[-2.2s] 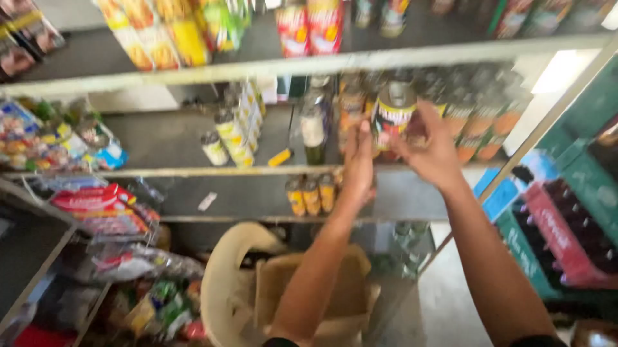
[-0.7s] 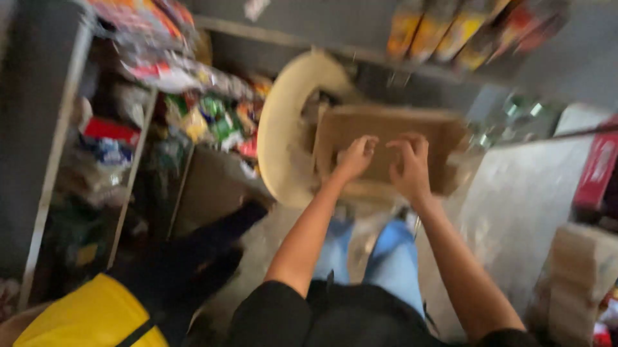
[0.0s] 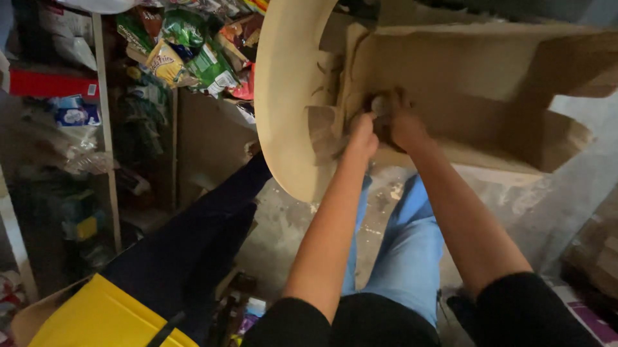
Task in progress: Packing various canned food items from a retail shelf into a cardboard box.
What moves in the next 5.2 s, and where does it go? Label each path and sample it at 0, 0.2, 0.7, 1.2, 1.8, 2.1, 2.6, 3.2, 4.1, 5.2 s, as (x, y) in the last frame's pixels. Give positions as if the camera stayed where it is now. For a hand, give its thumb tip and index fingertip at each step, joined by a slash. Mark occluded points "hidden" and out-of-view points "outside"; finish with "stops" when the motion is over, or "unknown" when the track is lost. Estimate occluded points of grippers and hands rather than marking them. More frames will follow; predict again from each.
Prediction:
black Family's sardine can: (380, 107) (380, 112) (538, 131) hidden hidden hidden hidden hidden hidden hidden
left hand: (377, 114)/(369, 102) (376, 115)/(370, 103) (477, 93)/(512, 103) unknown
right hand: (385, 120)/(392, 89) (378, 120)/(377, 95) (596, 117)/(600, 78) unknown

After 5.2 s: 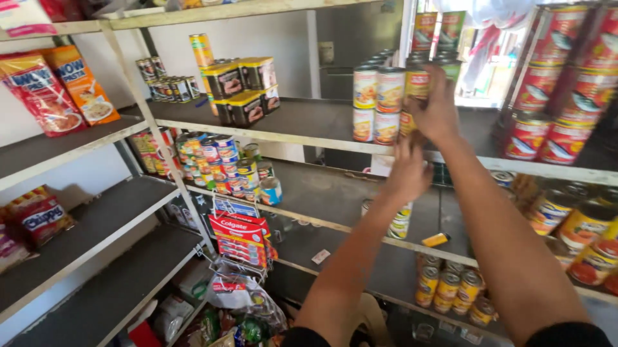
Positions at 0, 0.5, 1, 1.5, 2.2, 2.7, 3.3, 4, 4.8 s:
yellow 555 can: (417, 85) (447, 134) outside outside outside stops
yellow 555 can: (409, 123) (409, 123) hidden hidden hidden hidden (407, 123) (446, 144) outside
left hand: (429, 166)/(419, 132) (400, 157)/(410, 149) (405, 328)/(423, 340) outside outside (421, 270)/(420, 256) (409, 167)/(413, 137) (415, 170)/(412, 149) outside
right hand: (408, 100)/(428, 64) (438, 145)/(480, 123) (431, 346)/(430, 323) outside outside (426, 270)/(426, 254) (415, 136)/(411, 104) (456, 148)/(482, 145) outside

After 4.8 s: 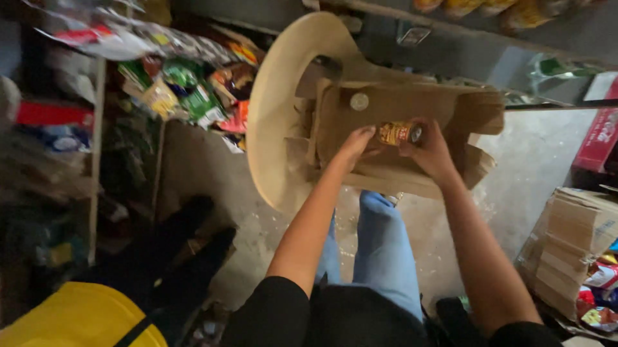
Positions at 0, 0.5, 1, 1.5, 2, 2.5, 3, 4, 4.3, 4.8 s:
yellow 555 can: (400, 134) (382, 101) (369, 97) stops
green Fresca can: hidden hidden hidden hidden hidden hidden hidden (399, 124) (384, 102) (389, 97)
left hand: (374, 124)/(382, 128) (366, 104)/(353, 104) (364, 121)/(368, 120) (402, 65)/(411, 54) unknown
right hand: (400, 145)/(411, 120) (381, 111)/(389, 98) (394, 126)/(399, 114) (409, 111)/(419, 84) unknown

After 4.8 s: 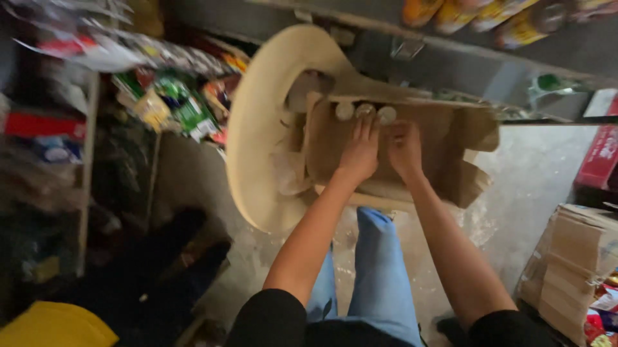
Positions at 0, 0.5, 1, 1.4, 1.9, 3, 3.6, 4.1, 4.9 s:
left hand: (368, 155)/(377, 127) outside unknown
right hand: (396, 131)/(397, 125) outside unknown

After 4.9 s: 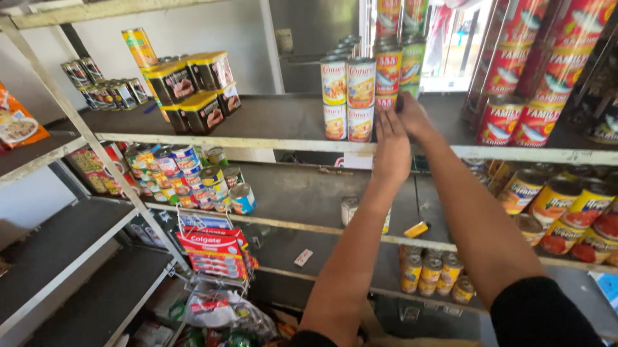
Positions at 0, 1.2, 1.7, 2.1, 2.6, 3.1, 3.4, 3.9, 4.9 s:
red 555 sardine can: (387, 72) (442, 148) (415, 345) outside outside stops
red 555 sardine can: (385, 105) (441, 114) hidden hidden hidden hidden hidden (434, 118) (414, 332)
left hand: (396, 136)/(386, 107) (457, 169)/(436, 139) outside/(406, 339) outside outside (388, 339)/(389, 325) (421, 264)/(419, 255) (448, 127)/(407, 102) outside/(400, 329)
right hand: (383, 109)/(397, 91) (489, 160)/(489, 141) outside/(418, 330) outside outside (393, 337)/(392, 330) (425, 265)/(425, 258) (436, 157)/(453, 123) (411, 335)/(414, 319)

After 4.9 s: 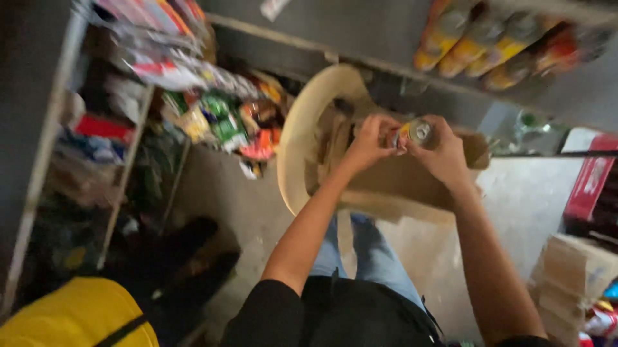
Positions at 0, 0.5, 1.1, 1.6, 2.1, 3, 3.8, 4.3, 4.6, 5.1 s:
red 555 sardine can: (410, 135) (382, 161) (374, 154) (380, 160) (375, 150) (375, 150) hidden hidden hidden hidden
left hand: (402, 152)/(394, 125) (365, 157)/(356, 155) (355, 155)/(352, 155) (361, 166)/(360, 165) (366, 172)/(366, 167) unknown
right hand: (404, 141)/(418, 120) (381, 158)/(386, 155) (373, 154)/(382, 153) (382, 166)/(381, 159) (383, 159)/(382, 162) unknown

